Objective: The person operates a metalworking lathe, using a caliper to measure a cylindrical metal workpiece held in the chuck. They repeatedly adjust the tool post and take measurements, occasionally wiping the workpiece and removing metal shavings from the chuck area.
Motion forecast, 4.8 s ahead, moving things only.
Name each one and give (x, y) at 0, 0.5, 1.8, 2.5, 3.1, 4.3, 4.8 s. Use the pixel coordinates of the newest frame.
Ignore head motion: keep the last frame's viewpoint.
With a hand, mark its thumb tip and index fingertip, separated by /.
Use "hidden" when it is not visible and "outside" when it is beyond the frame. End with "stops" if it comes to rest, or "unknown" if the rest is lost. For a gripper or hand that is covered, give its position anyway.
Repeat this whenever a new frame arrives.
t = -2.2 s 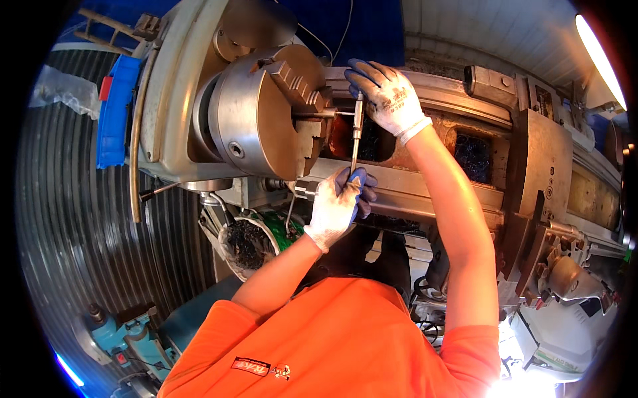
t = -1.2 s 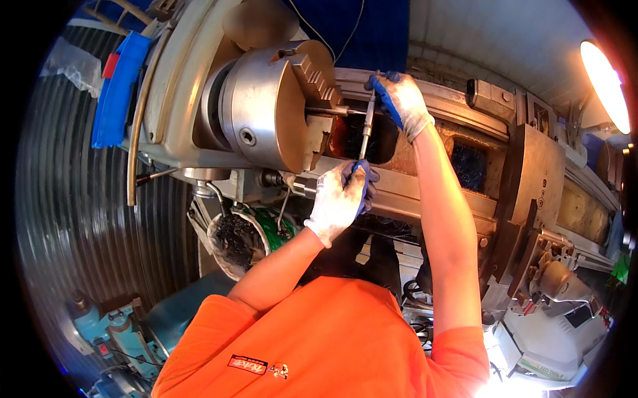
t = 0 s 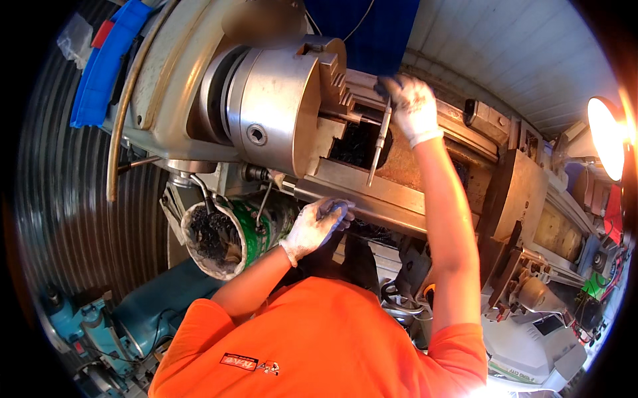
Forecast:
left hand: (342, 209)/(351, 206) (350, 204)/(361, 202) (334, 189)/(351, 194) (327, 186)/(350, 190) (329, 177)/(358, 179) (338, 158)/(367, 157) (350, 149)/(380, 145)
right hand: (389, 96)/(386, 78) (387, 116)/(380, 116) (377, 143)/(373, 140) (403, 109)/(388, 106) (388, 135)/(378, 115) (394, 129)/(388, 117) (399, 139)/(389, 126)

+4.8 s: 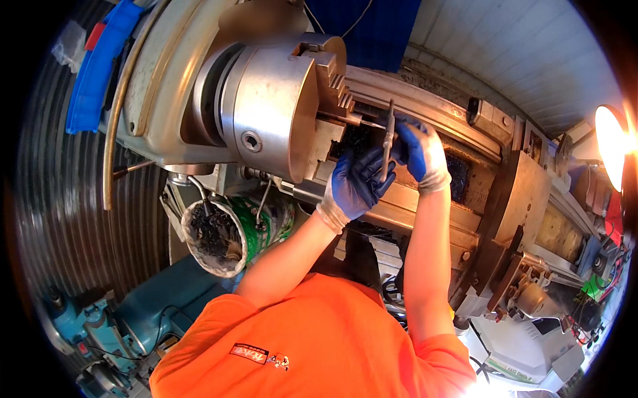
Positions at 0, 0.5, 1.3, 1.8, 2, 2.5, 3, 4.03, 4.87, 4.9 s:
metal tap wrench with tap: (389, 134) (391, 133) (389, 120) (384, 143) (383, 136) (380, 131) (381, 187) (378, 203) (370, 186) (364, 186)
left hand: (351, 149)/(381, 145) (362, 147)/(379, 138) (376, 141)/(383, 129) (368, 144)/(385, 133) (381, 150)/(391, 136) (367, 170)/(370, 154) (356, 217)/(356, 174) (372, 217)/(386, 200) (367, 197)/(372, 181) (363, 196)/(367, 180)
right hand: (401, 139)/(391, 126) (393, 139)/(388, 121) (420, 137)/(426, 118) (384, 140)/(381, 119) (391, 147)/(382, 124) (376, 143)/(380, 126) (371, 190)/(383, 172) (362, 289)/(400, 277) (476, 356)/(482, 350) (482, 354)/(487, 347)

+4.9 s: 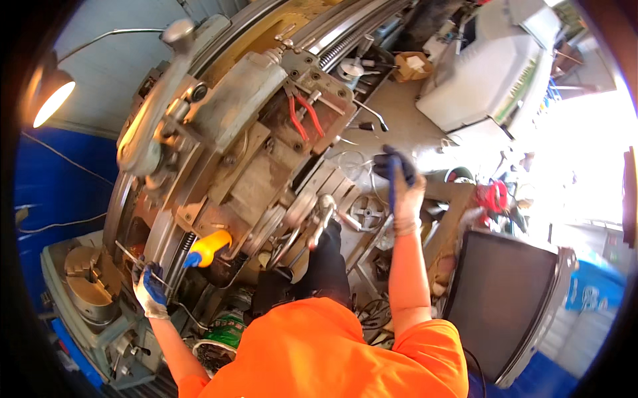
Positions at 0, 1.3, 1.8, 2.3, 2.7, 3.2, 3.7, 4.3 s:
metal tap wrench with tap: (142, 265) hidden hidden hidden (144, 283) (132, 273) (125, 272) (124, 263)
blue air blow gun with long nozzle: hidden (332, 131) (340, 136) (366, 168) (423, 177) (378, 252) (189, 299) (187, 299)
left hand: (145, 269)/(143, 260) (163, 340)/(162, 336) (165, 338)/(163, 334) (157, 323)/(159, 317) (149, 285)/(140, 277) (136, 269)/(128, 265) (126, 267)/(126, 266) (124, 259)/(125, 258)
right hand: (391, 160)/(386, 149) (332, 137)/(340, 129) (348, 149)/(352, 153) (369, 194)/(369, 190) (411, 204)/(416, 196) (356, 303)/(357, 272) (213, 322)/(196, 298) (207, 317)/(186, 293)

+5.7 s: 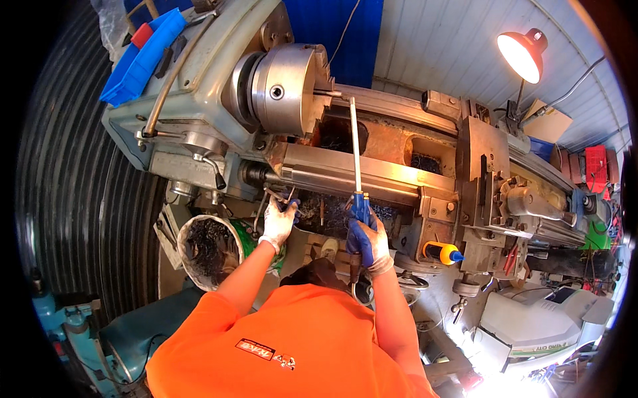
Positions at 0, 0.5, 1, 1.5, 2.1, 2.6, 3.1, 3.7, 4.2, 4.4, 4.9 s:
metal tap wrench with tap: (285, 202) (284, 208) (286, 201) (344, 198) (323, 221) (335, 230) (341, 210) (358, 175) (338, 156) (335, 167) (345, 191)
blue air blow gun with long nozzle: (359, 193) (359, 191) (361, 209) (498, 348) (516, 264) (512, 239) (522, 252) (520, 262) stops
left hand: (296, 203)/(283, 192) (294, 209)/(281, 199) (296, 203)/(287, 189) (351, 203)/(353, 194) (331, 221)/(330, 214) (343, 231)/(343, 225) (349, 208)/(349, 210) (367, 171)/(366, 177) (350, 150)/(348, 156) (342, 160)/(340, 163) (353, 192)/(351, 189)
right hand: (354, 224)/(351, 207) (355, 219)/(350, 210) (363, 249)/(373, 216) (482, 356)/(494, 347) (513, 274)/(522, 272) (510, 254)/(522, 247) (523, 261)/(529, 267) (389, 361)/(388, 365) (388, 383)/(382, 385) (385, 386)/(381, 387) outside

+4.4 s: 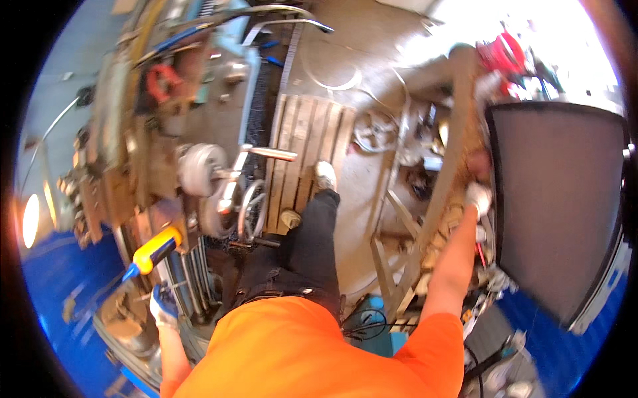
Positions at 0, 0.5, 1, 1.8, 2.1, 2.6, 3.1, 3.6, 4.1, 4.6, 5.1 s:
metal tap wrench with tap: (162, 290) (160, 308) (110, 339) stops
left hand: (156, 287)/(160, 285) (158, 305)/(159, 301) (106, 339)/(105, 333) (113, 335)/(104, 339) stops
right hand: (474, 188)/(473, 192) (509, 177)/(512, 181) (123, 277)/(117, 266) (127, 291)/(121, 288) (126, 291)/(121, 287) (124, 291)/(121, 287) (126, 290)/(125, 287) (127, 287)/(126, 284) (125, 284)/(132, 284) (122, 288)/(125, 286) (124, 285)/(126, 284)

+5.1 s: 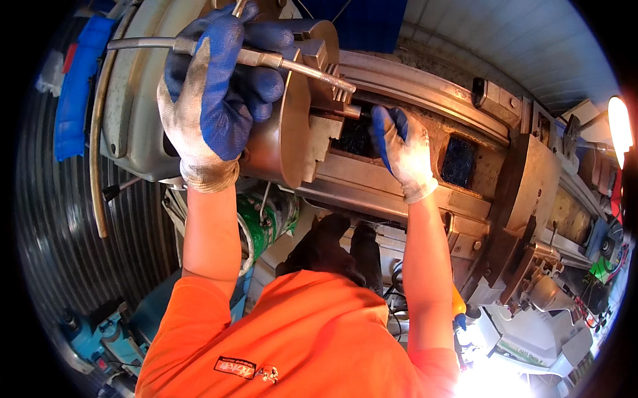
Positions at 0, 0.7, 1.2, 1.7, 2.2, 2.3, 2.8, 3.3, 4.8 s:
metal tap wrench with tap: (229, 53) (212, 46) (230, 54) (243, 53) (242, 56) (238, 57) (238, 48) (238, 41) (426, 300)
left hand: (263, 70)/(234, 22) (235, 59)/(224, 13) (263, 61)/(242, 19) (239, 37)/(261, 24) (242, 32)/(264, 22) (239, 32)/(257, 19) (254, 59)/(244, 18) (266, 55)/(248, 9) (433, 310)/(441, 292)
right hand: (377, 119)/(376, 119) (362, 107)/(363, 107) (371, 100)/(361, 116) (373, 121)/(376, 110) (369, 109)/(364, 119) (369, 116)/(368, 117) (366, 101)/(360, 105) (353, 110)/(348, 107) (418, 324)/(393, 334)

